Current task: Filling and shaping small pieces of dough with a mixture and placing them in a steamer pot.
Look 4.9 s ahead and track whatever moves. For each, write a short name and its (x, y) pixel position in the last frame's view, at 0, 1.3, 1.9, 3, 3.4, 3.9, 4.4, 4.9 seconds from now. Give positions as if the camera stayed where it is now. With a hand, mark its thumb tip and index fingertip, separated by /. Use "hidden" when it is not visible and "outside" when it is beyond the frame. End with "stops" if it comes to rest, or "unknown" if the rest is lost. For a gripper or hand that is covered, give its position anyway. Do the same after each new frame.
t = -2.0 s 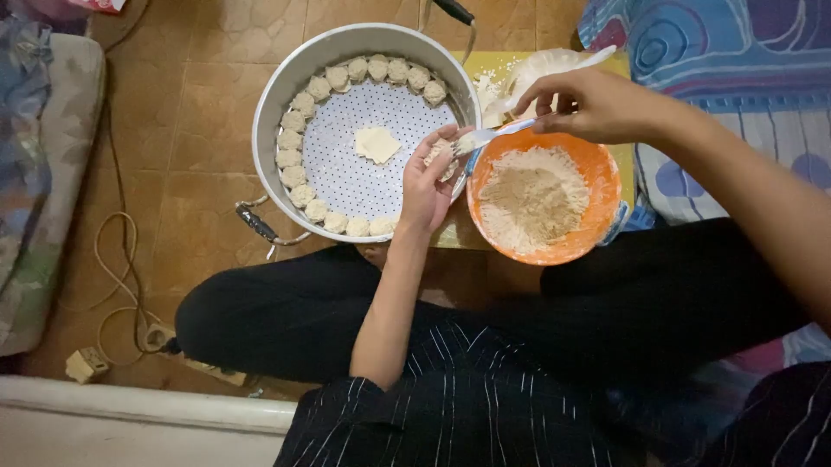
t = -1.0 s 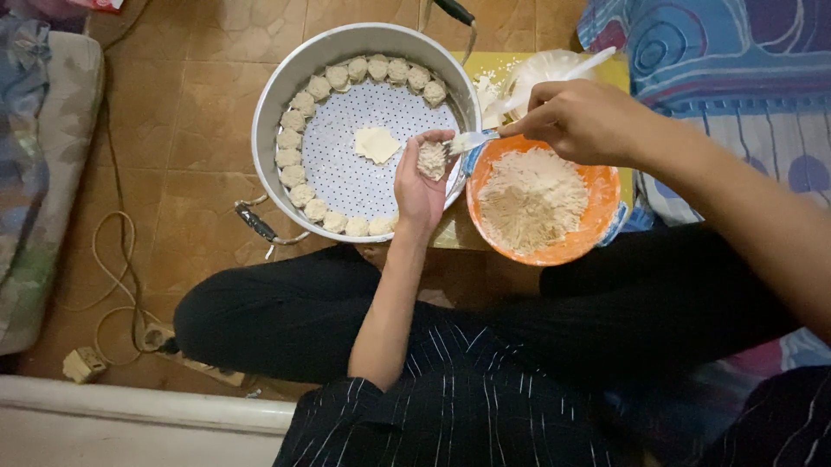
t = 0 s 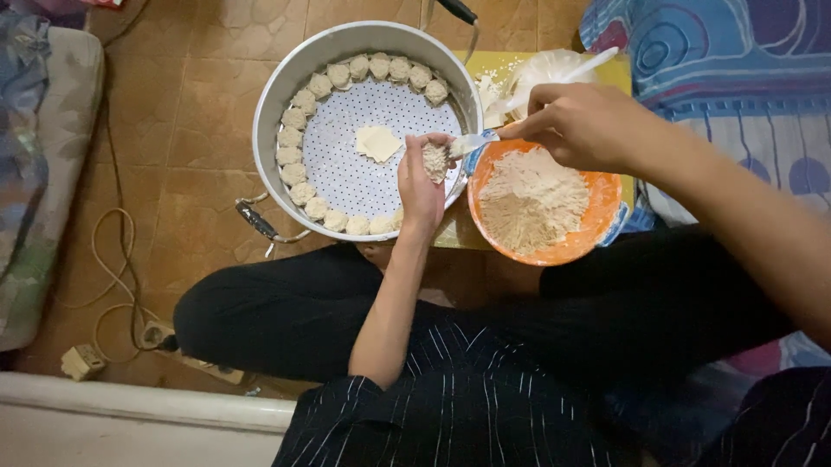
metal fork: (493, 135) (490, 134) (487, 138) (530, 158) (530, 158) (552, 149) (534, 153) (526, 155)
left hand: (407, 139)/(443, 139) (407, 137)/(431, 124) (409, 138)/(430, 122) (443, 151)/(443, 133) (450, 153)/(450, 134) (450, 153)/(454, 138) (454, 153)/(454, 135) (457, 152)/(456, 135)
right hand: (544, 137)/(509, 137) (535, 137)/(500, 128) (533, 138)/(496, 141) (552, 162)/(560, 161) (544, 155)/(558, 160) (577, 137)/(591, 136) (551, 143)/(564, 142) (541, 147)/(552, 151)

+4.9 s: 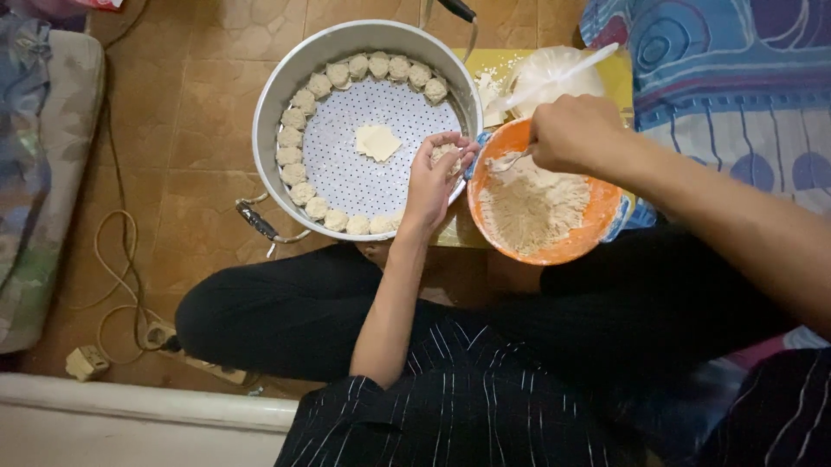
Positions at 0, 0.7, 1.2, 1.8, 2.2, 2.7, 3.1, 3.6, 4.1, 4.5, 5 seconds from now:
metal fork: (526, 153) (523, 165) (529, 155) (529, 154) (524, 158) (526, 162) (522, 169) (533, 157) (498, 127) (498, 139) (503, 139)
left hand: (457, 150)/(455, 134) (458, 152)/(456, 134) (457, 151)/(455, 133) (457, 151)/(454, 135) (458, 152)/(454, 135) (458, 151)/(455, 133) (457, 152)/(454, 135) (425, 139)/(449, 130) (427, 139)/(452, 130) (444, 143)/(461, 124) (450, 147)/(465, 125)
right hand: (541, 145)/(551, 149) (545, 164)/(549, 162) (554, 161)/(557, 155) (553, 150)/(561, 148) (542, 154)/(550, 155) (548, 157)/(556, 160) (539, 173)/(548, 167) (547, 153)/(555, 149) (523, 128)/(518, 124) (519, 142)/(513, 138) (526, 141)/(527, 138)

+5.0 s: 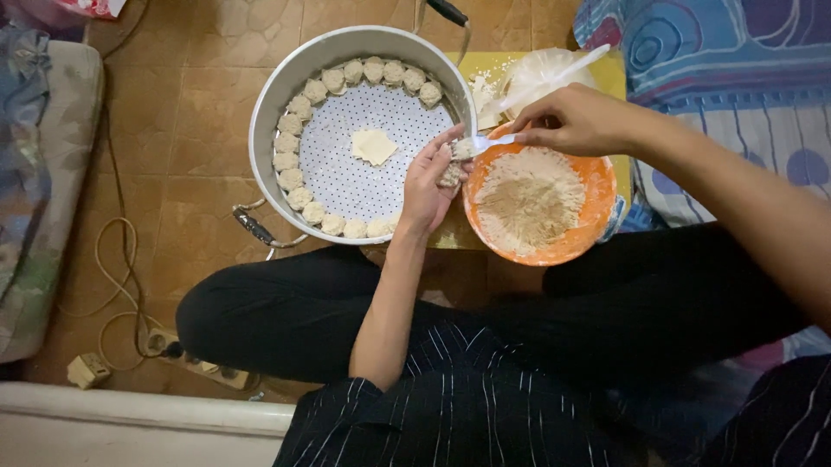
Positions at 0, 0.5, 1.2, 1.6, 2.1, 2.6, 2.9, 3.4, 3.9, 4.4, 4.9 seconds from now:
metal fork: (500, 140) (507, 124) (498, 133) (496, 138) (492, 135) (492, 137) (492, 139) (503, 114) (535, 152) (524, 159) (539, 153)
filled dough dumpling: (451, 173) (450, 166) (442, 163) (438, 162) (436, 162) (437, 160) (432, 156) (436, 149) (435, 152) (447, 158) (447, 157)
left hand: (447, 149)/(462, 127) (448, 150)/(460, 125) (428, 142)/(453, 130) (418, 141)/(449, 132) (417, 141)/(446, 132) (417, 139)/(445, 131) (412, 136)/(435, 122) (432, 144)/(434, 116) (438, 148)/(435, 124) (452, 158)/(451, 132) (450, 155)/(453, 132)
right hand: (523, 142)/(524, 139) (538, 121)/(539, 117) (527, 134)/(515, 127) (524, 140)/(510, 135) (521, 134)/(506, 127) (517, 136)/(504, 129) (517, 147)/(503, 132) (540, 107)/(547, 104) (559, 151)/(562, 144) (540, 164)/(553, 158) (567, 138)/(572, 141)

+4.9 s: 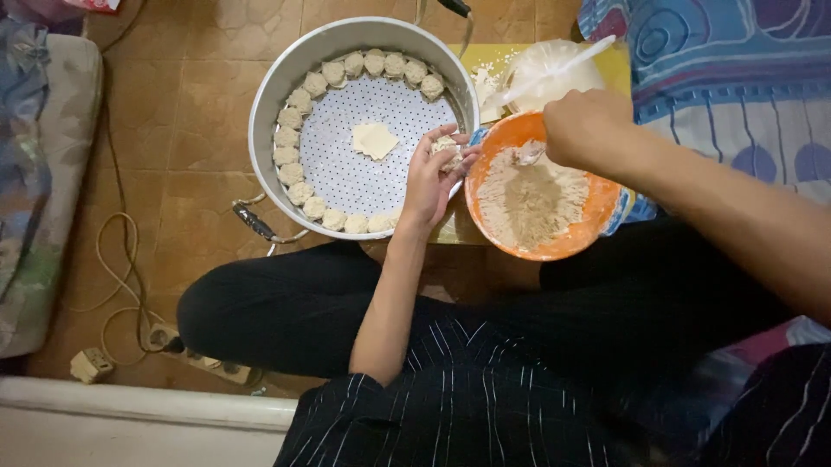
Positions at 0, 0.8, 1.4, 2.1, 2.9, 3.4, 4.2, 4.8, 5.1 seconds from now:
metal fork: (540, 148) (530, 152) (534, 150) (501, 125) (505, 124) (504, 113) (483, 134) (486, 122) (484, 128)
filled dough dumpling: (447, 153) (448, 155) (448, 157) (450, 160) (462, 164) (451, 158) (439, 157) (438, 142) (437, 147)
left hand: (450, 151)/(452, 127) (454, 150)/(453, 127) (417, 133)/(454, 125) (418, 134)/(460, 133) (460, 150)/(476, 136) (439, 142)/(457, 131) (407, 135)/(448, 136) (401, 132)/(430, 124) (412, 134)/(434, 114)
right hand: (568, 133)/(573, 136) (543, 142)/(555, 148) (542, 149)/(551, 153) (533, 125)/(531, 122) (530, 122)/(521, 114) (541, 115)/(519, 107) (532, 132)/(497, 132) (530, 111)/(500, 108) (525, 118)/(497, 117)

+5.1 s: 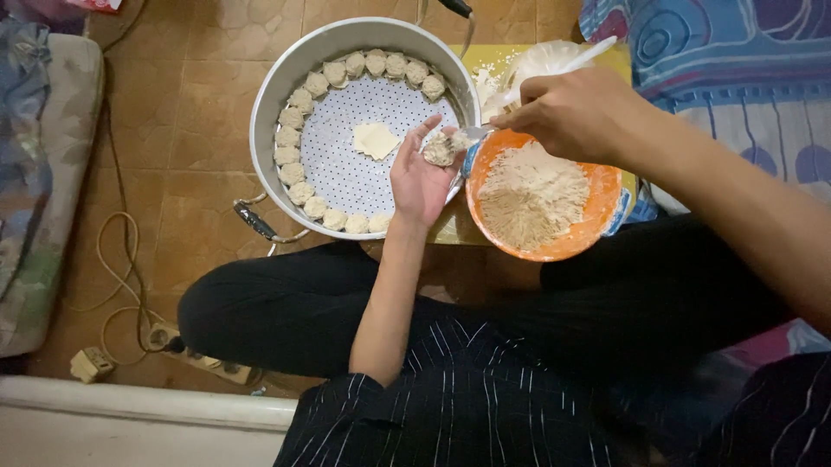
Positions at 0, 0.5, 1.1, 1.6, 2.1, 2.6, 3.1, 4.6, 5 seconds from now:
filled dough dumpling: (439, 148) (438, 150) (429, 144) (433, 149) (438, 155) (447, 160) (445, 166) stops
left hand: (414, 134)/(436, 115) (403, 131)/(437, 124) (392, 131)/(428, 111) (408, 134)/(434, 119) (413, 135)/(442, 128) (422, 135)/(456, 137) (418, 134)/(455, 147) (427, 133)/(462, 144) (422, 132)/(466, 141)
right hand: (527, 120)/(499, 119) (522, 120)/(492, 112) (518, 125)/(490, 122) (522, 111)/(500, 107) (529, 124)/(494, 121) (537, 120)/(498, 123) (538, 123)/(500, 130) (547, 126)/(511, 131) (543, 118)/(511, 122)

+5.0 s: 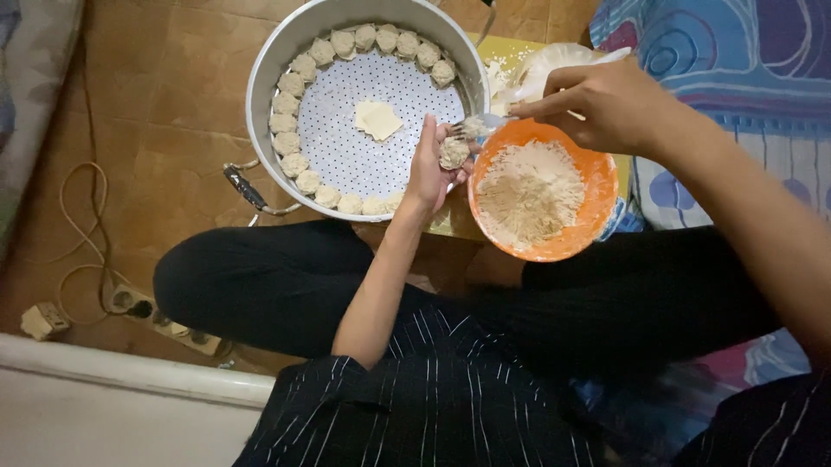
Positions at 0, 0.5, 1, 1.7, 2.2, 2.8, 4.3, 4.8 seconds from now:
metal fork: (500, 121) (542, 115) (536, 145) (529, 155) (536, 138) (503, 131) (556, 110) (534, 144)
left hand: (426, 116)/(470, 129) (432, 119)/(467, 136) (432, 117)/(469, 134) (432, 118)/(469, 136) (425, 119)/(464, 126) (455, 133)/(474, 144) (440, 126)/(462, 127) (456, 137)/(466, 125)
right hand: (552, 111)/(519, 112) (582, 110)/(577, 104) (564, 152)/(566, 143) (544, 152)/(557, 156) (553, 132)/(561, 126) (535, 122)/(525, 118) (591, 91)/(594, 92) (561, 136)/(572, 139)

